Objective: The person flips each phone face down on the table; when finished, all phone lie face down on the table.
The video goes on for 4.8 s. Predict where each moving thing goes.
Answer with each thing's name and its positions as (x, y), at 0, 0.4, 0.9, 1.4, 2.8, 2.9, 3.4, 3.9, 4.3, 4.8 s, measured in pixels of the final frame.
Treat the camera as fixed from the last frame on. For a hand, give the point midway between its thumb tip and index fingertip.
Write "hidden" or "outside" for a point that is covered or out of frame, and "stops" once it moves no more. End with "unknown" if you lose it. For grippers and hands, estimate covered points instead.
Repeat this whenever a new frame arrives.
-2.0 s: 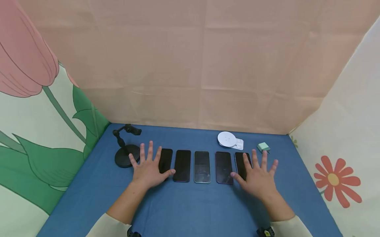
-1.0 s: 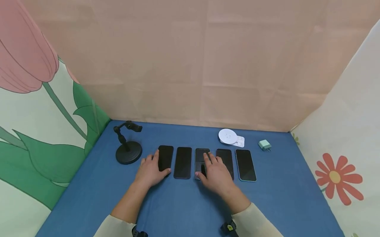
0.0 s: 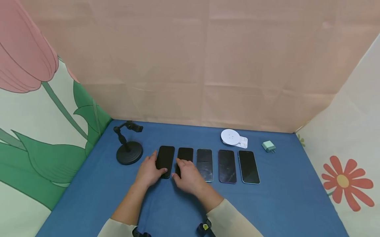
left hand: (158, 160) (154, 157) (151, 159) (148, 158) (150, 151) (151, 151) (154, 154) (157, 155) (159, 155) (161, 154)
right hand: (172, 166) (166, 168) (164, 168) (163, 168) (159, 164) (159, 162) (158, 159) (160, 157) (162, 158) (165, 158)

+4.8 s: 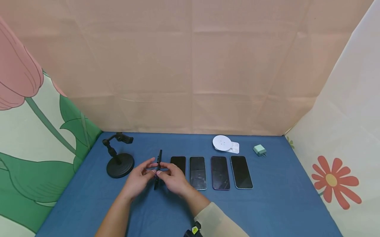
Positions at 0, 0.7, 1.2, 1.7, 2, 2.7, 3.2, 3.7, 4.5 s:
black phone: (158, 169) (160, 169) (161, 170) (158, 171) (155, 171) (151, 173) (151, 173) (153, 169) (153, 169)
left hand: (153, 164) (150, 166) (151, 167) (147, 167) (145, 167) (140, 168) (140, 168) (143, 166) (156, 167)
right hand: (156, 168) (159, 168) (163, 170) (161, 172) (159, 173) (154, 175) (154, 175) (157, 174) (168, 173)

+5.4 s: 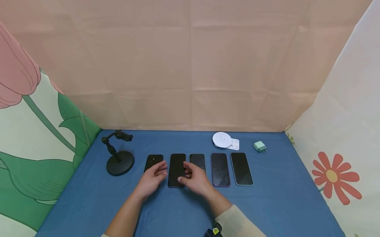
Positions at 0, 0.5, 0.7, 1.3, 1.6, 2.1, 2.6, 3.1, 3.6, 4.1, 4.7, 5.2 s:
pink phone: (177, 170) (177, 170) (177, 170) (177, 170) (176, 169) (173, 168) (171, 166) (169, 166) (167, 166) (166, 165) (168, 166) (171, 167)
left hand: (164, 167) (166, 167) (167, 167) (165, 166) (163, 165) (159, 162) (157, 161) (155, 160) (154, 160) (155, 160) (158, 161) (161, 162)
right hand: (179, 170) (179, 170) (178, 170) (178, 171) (177, 171) (173, 171) (171, 171) (167, 171) (163, 171) (162, 171) (164, 166) (169, 166)

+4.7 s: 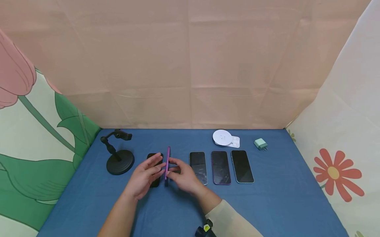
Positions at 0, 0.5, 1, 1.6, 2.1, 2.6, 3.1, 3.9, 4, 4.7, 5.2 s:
right hand: (164, 166) (169, 166) (174, 167) (176, 168) (175, 171) (174, 172) (174, 172) (174, 173) (175, 172) (184, 167) (193, 166)

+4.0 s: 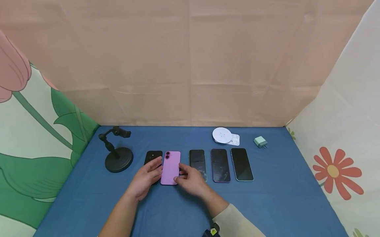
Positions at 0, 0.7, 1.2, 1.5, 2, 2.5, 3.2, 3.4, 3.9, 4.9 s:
pale green phone: (198, 165) (198, 165) (198, 165) (198, 165) (198, 165) (197, 166) (196, 165) (195, 165) (192, 164) (187, 164)
left hand: (159, 163) (167, 162) (172, 163) (176, 164) (182, 165) (185, 166) (183, 163) (182, 163) (178, 162) (176, 160)
right hand: (174, 171) (183, 165) (192, 164) (197, 165) (200, 166) (200, 166) (199, 166) (198, 166) (195, 166) (185, 167)

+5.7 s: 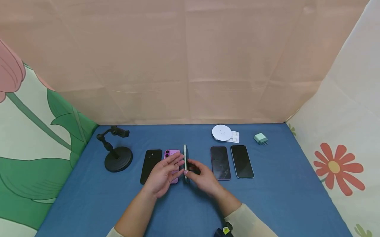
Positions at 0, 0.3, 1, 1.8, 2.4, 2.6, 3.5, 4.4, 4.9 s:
pale green phone: (186, 163) (187, 163) (191, 164) (194, 165) (195, 165) (195, 165) (189, 166) stops
right hand: (183, 165) (185, 165) (191, 163) (197, 164) (199, 164) (198, 165) (194, 169) (198, 168) (209, 166)

